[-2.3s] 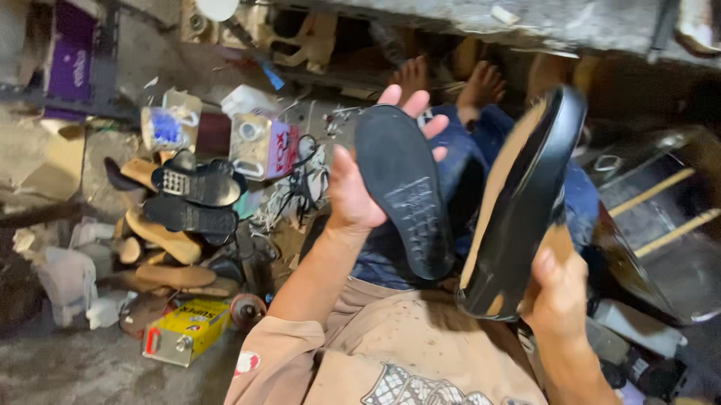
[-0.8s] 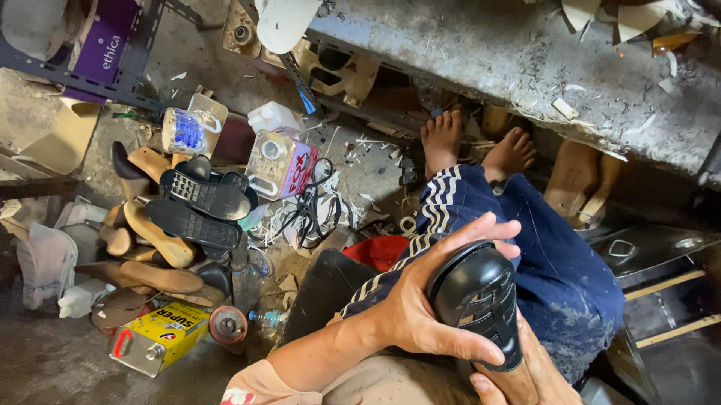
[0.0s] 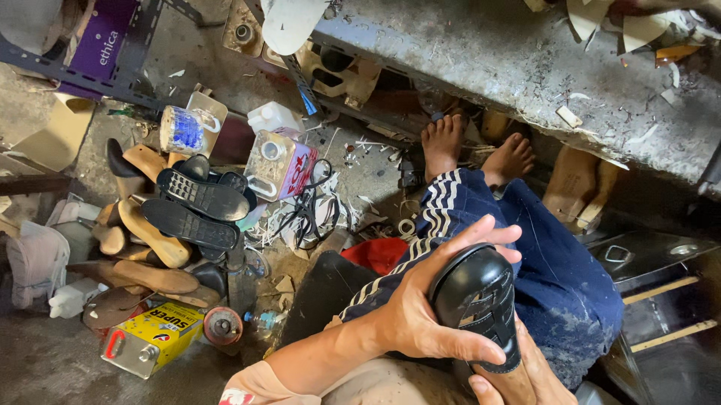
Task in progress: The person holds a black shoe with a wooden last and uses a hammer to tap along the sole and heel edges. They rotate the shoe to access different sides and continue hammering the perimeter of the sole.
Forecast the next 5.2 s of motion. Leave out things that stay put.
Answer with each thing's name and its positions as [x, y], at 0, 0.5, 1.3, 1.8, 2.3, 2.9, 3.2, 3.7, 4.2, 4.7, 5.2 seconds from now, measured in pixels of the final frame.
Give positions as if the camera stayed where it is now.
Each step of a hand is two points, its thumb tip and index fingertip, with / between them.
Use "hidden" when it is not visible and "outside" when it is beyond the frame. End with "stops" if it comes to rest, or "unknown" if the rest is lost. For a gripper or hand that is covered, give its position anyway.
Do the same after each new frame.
black shoe on wooden last: [480, 313] [480, 313] outside outside outside outside outside outside outside outside outside
black rubber sole: [442, 276] [443, 271] outside outside outside outside outside outside outside outside outside
left hand: [493, 364]/[490, 225] [495, 348]/[482, 226] outside outside outside outside outside outside outside outside outside
right hand: [478, 384]/[515, 314] [484, 381]/[512, 317] [564, 320]/[524, 320] outside outside outside outside outside outside outside outside

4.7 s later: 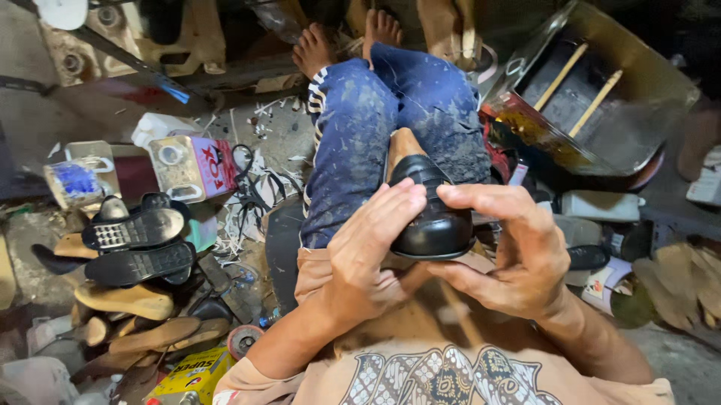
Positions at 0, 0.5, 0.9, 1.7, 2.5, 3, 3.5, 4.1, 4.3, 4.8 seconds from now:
black shoe on wooden last: [426, 202] [420, 201] [427, 208] [422, 213] [451, 172] [415, 161] [416, 154] [410, 156] [407, 145] [404, 138]
black rubber sole: [433, 256] [426, 257] [434, 268] [430, 272] [467, 212] [437, 178] [440, 191] [445, 191] [438, 180] [422, 161]
left hand: [439, 265]/[418, 205] [430, 260]/[412, 210] [427, 271]/[418, 219] [438, 279]/[422, 226] [368, 276]/[335, 224] [409, 242]/[380, 193] [408, 238]/[378, 193] [408, 238]/[378, 190] [404, 232]/[379, 188] [402, 229]/[374, 191]
right hand: [435, 272]/[482, 210] [437, 272]/[468, 255] [447, 288]/[481, 180] [454, 280]/[491, 190] [619, 132]/[525, 92] [425, 210]/[429, 178] [442, 196]/[456, 151] [444, 205]/[457, 181] [433, 194]/[453, 156] [411, 182]/[432, 82]

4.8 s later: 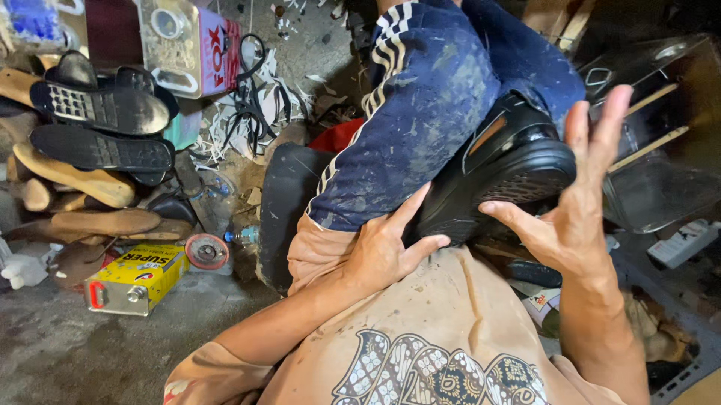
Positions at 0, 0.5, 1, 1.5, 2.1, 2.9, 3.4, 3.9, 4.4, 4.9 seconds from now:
black shoe on wooden last: [496, 152] [498, 174] [488, 165] [516, 175] [506, 147] [510, 144] [493, 222] [499, 278] [485, 171] [506, 164]
black rubber sole: [505, 189] [492, 214] [491, 221] [516, 220] [516, 197] [519, 188] [499, 264] [476, 348] [480, 213] [495, 202]
left hand: [443, 245]/[426, 188] [463, 230]/[452, 189] [487, 244]/[478, 207] [511, 249]/[499, 207] [519, 206]/[502, 177] [518, 191]/[508, 164] [494, 281]/[514, 167] [456, 401]/[472, 265] [420, 215]/[426, 151] [427, 214]/[428, 144]
right hand: [481, 206]/[583, 114] [480, 240]/[537, 147] [492, 248]/[527, 216] [512, 245]/[543, 205] [514, 219]/[537, 203] [514, 216]/[550, 187] [497, 296]/[544, 203] [514, 287]/[554, 220] [514, 209]/[570, 156] [551, 203]/[627, 169]

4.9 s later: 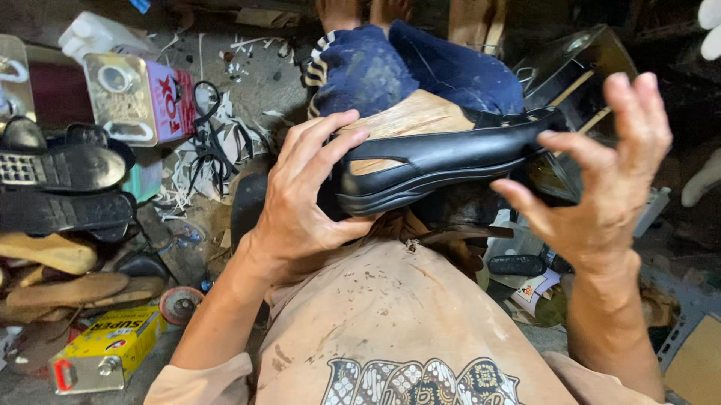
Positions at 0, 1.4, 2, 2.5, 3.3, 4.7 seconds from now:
black shoe on wooden last: [442, 146] [432, 151] [433, 148] [425, 155] [442, 144] [449, 156]
black rubber sole: [439, 183] [431, 190] [427, 189] [422, 191] [438, 177] [471, 188]
left hand: [382, 209]/[366, 138] [417, 202]/[394, 160] [421, 200]/[398, 155] [434, 192]/[393, 159] [436, 184]/[398, 152] [475, 198]/[478, 142]
right hand: [493, 178]/[547, 134] [477, 198]/[528, 115] [450, 184]/[487, 179] [441, 190]/[479, 159] [473, 181]/[511, 159] [503, 191]/[543, 162]

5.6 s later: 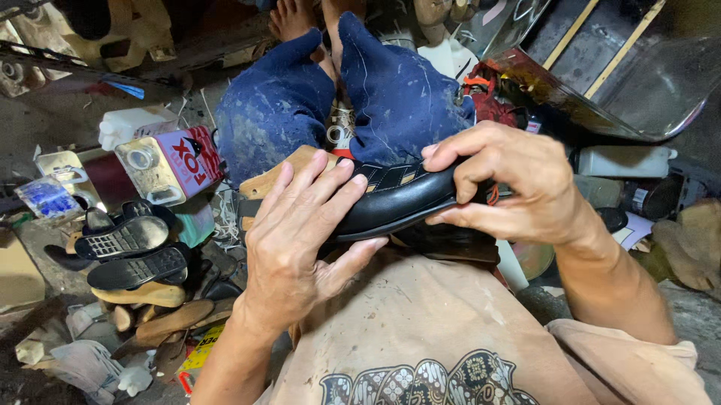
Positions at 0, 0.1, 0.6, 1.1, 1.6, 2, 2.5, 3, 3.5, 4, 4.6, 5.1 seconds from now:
black shoe on wooden last: [366, 194] [367, 195] [370, 202] [373, 204] [375, 211] [349, 265] [292, 279] [296, 284] [351, 300] [358, 308] [368, 298] [352, 190]
black rubber sole: [383, 230] [383, 228] [389, 239] [400, 237] [408, 246] [373, 324] [315, 335] [304, 362] [375, 369] [382, 372] [386, 369] [375, 222]
left hand: [384, 242]/[363, 187] [384, 243]/[363, 188] [381, 250]/[361, 201] [429, 234]/[401, 189] [421, 249]/[411, 201] [365, 362]/[307, 307] [318, 346]/[259, 311] [318, 361]/[274, 310] [369, 387]/[315, 320] [406, 395]/[271, 321] [402, 384]/[337, 321] [323, 278]/[278, 248]
right hand: [433, 221]/[465, 205] [434, 226]/[465, 199] [440, 241]/[438, 138] [443, 238]/[452, 151] [458, 258]/[450, 140] [398, 262]/[384, 202] [360, 331]/[361, 279] [321, 368]/[333, 342] [424, 363]/[458, 214] [440, 371]/[491, 253] [424, 374]/[488, 252] [466, 247]/[524, 149]

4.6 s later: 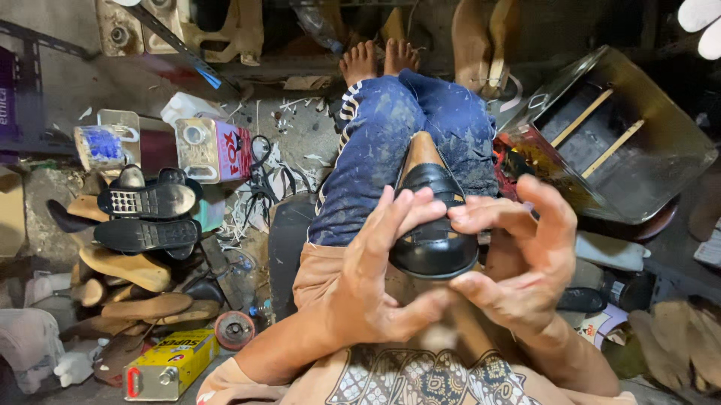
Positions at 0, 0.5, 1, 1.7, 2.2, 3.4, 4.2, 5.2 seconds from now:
black shoe on wooden last: [433, 214] [418, 157] [410, 148] [414, 140] [412, 152] [418, 142] [413, 149] [418, 156]
black rubber sole: [435, 275] [430, 186] [423, 175] [416, 174] [414, 185] [429, 167] [421, 172] [431, 180]
left hand: [444, 291]/[415, 213] [370, 230]/[343, 194] [358, 219]/[335, 186] [401, 202]/[376, 148] [407, 204]/[381, 151] [403, 188]/[376, 154] [414, 185]/[378, 158] [409, 202]/[371, 167]
right hand: [462, 290]/[528, 191] [496, 221]/[552, 145] [454, 186]/[487, 134] [418, 183]/[429, 162] [417, 182]/[438, 176] [461, 184]/[485, 138] [421, 181]/[432, 126] [462, 200]/[487, 105]

